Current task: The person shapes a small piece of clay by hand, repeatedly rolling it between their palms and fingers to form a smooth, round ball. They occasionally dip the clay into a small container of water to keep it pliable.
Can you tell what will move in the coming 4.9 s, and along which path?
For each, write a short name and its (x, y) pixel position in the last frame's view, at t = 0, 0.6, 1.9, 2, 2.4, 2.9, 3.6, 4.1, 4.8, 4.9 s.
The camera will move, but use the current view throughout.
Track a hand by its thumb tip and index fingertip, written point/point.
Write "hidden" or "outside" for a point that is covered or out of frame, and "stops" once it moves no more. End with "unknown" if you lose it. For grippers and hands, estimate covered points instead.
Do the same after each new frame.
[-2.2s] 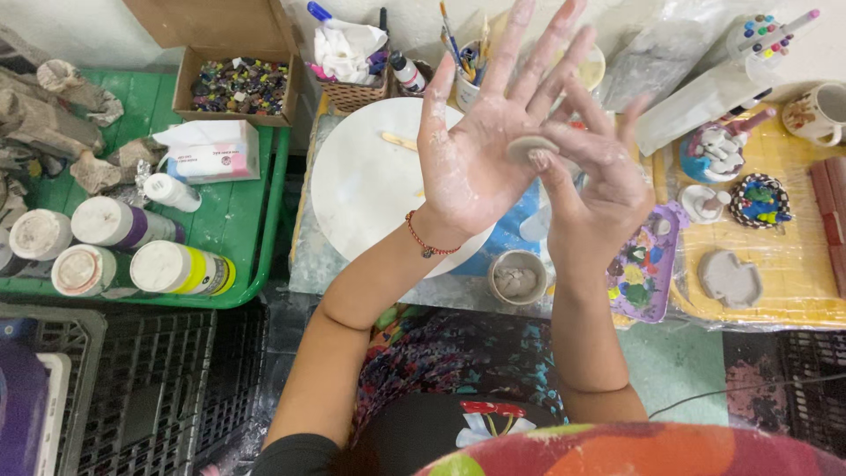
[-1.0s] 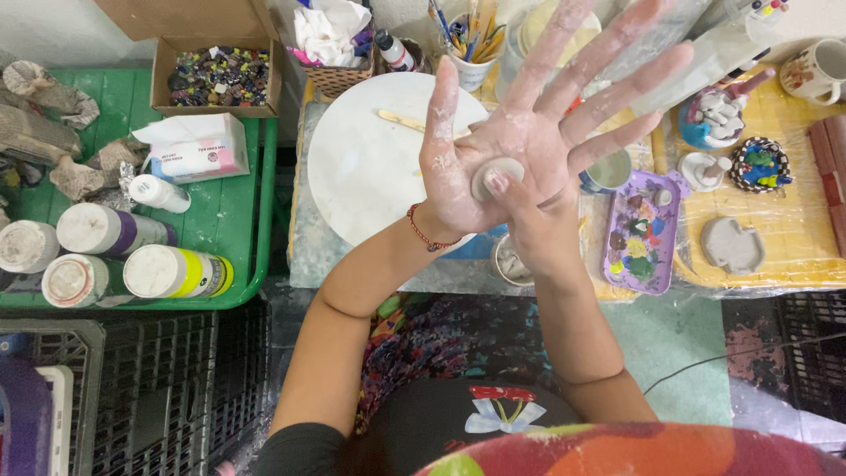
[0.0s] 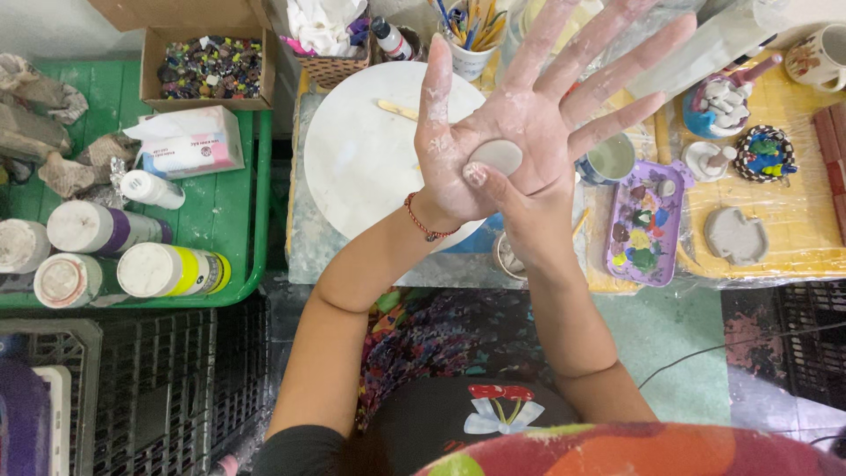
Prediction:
small grey clay disc: (496, 159) (502, 157) (507, 173) (503, 172) (501, 168) (505, 163) (501, 169) stops
left hand: (434, 36)/outside (471, 34)/(599, 1) (454, 37)/outside (455, 40)/outside (443, 29)/outside (444, 18)/outside (446, 20)/outside (452, 36)/outside (451, 35)/outside (458, 35)/outside
right hand: (479, 171)/(524, 98) (510, 156)/(532, 107) (513, 165)/(525, 101) (513, 156)/(523, 97) (505, 163)/(526, 98) (491, 178)/(520, 105) (510, 159)/(529, 98) (504, 165)/(534, 97) (509, 163)/(521, 108) (515, 160)/(530, 101)

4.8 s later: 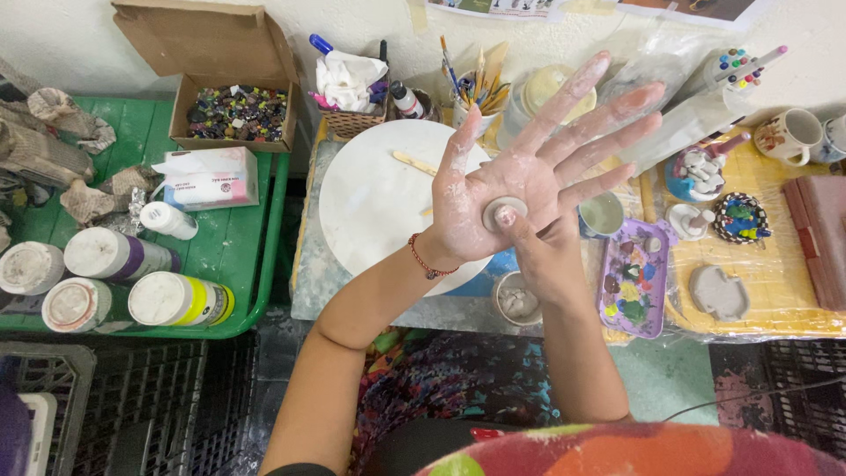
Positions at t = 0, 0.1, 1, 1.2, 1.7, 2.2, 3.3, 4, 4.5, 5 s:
small grey clay disc: (504, 214) (507, 217) (494, 217) (499, 224) (484, 217) (486, 234) (489, 237) (498, 221) (543, 247) (555, 259)
left hand: (467, 104)/(589, 73) (476, 107)/(602, 71) (399, 125)/(513, 66) (409, 117)/(514, 65) (431, 104)/(537, 65) (435, 116)/(562, 88) (441, 122)/(570, 102) (471, 132)/(566, 120) (537, 194)/(608, 202) (564, 246)/(604, 240)
right hand: (513, 212)/(522, 164) (518, 209)/(530, 159) (485, 228)/(516, 206) (493, 222)/(514, 214) (534, 248)/(617, 189) (492, 250)/(502, 180) (496, 234)/(517, 182) (610, 275)/(598, 250) (525, 298)/(539, 281) (546, 317)/(548, 310)

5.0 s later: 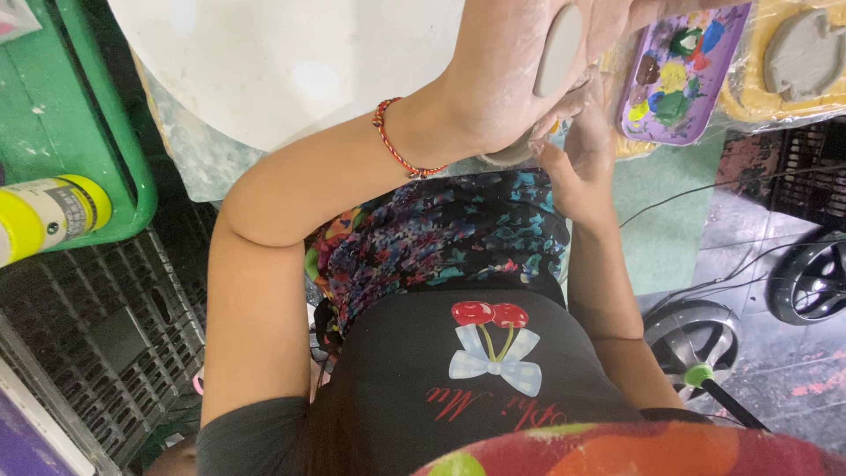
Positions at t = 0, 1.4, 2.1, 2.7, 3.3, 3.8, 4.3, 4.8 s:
small grey clay disc: (559, 49) (577, 70) (573, 71) stops
left hand: (576, 23)/outside (595, 81)/(623, 69) (589, 77)/(617, 73) (586, 73)/(616, 69) (586, 69)/(620, 66) (587, 65)/(622, 62) (584, 59)/(623, 55) (576, 55)/(617, 53)
right hand: (539, 144)/(543, 135) (548, 132)/(538, 103) (552, 140)/(551, 110) (571, 140)/(580, 131) (568, 133)/(572, 133) (596, 137)/(567, 138) (558, 130)/(542, 89) (524, 136)/(530, 107)

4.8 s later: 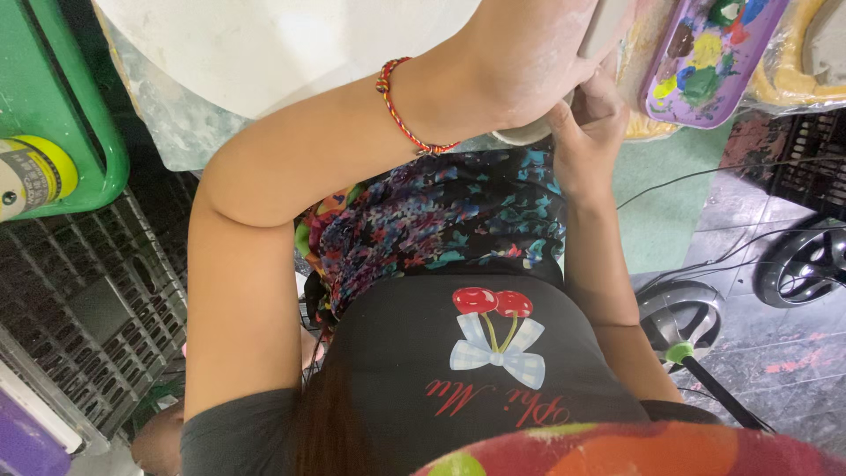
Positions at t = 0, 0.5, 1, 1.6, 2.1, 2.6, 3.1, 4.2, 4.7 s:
small grey clay disc: (605, 21) (603, 24) (446, 135) hidden hidden hidden hidden (441, 179) (457, 183)
left hand: outside outside (443, 14)/(562, 9) (468, 151)/(494, 105) (489, 159)/(515, 96) (493, 162)/(517, 101) (490, 161)/(513, 106) (306, 78)/outside (337, 49)/outside
right hand: (541, 98)/(550, 61) (559, 87)/(560, 52) (556, 87)/(549, 57) (533, 93)/(536, 92) (532, 91)/(537, 91) (528, 92)/(534, 92) (531, 93)/(535, 92) (495, 194)/(532, 126) (451, 198)/(468, 167)

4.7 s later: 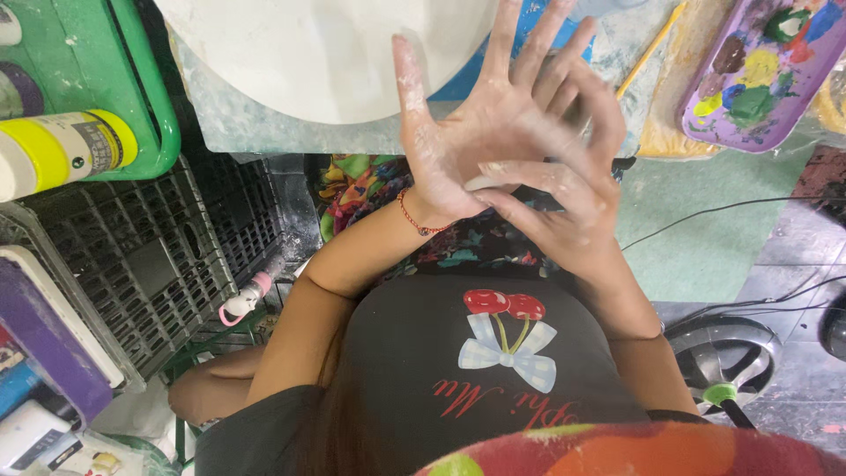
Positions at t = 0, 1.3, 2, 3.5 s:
small grey clay disc: (486, 181) (495, 199) (491, 186) (481, 179)
left hand: (387, 44)/outside (374, 40)/outside (372, 15)/outside (372, 17)/outside
right hand: (478, 195)/(499, 166) (477, 206)/(475, 168) (480, 189)/(489, 140) (526, 155)/(505, 102)

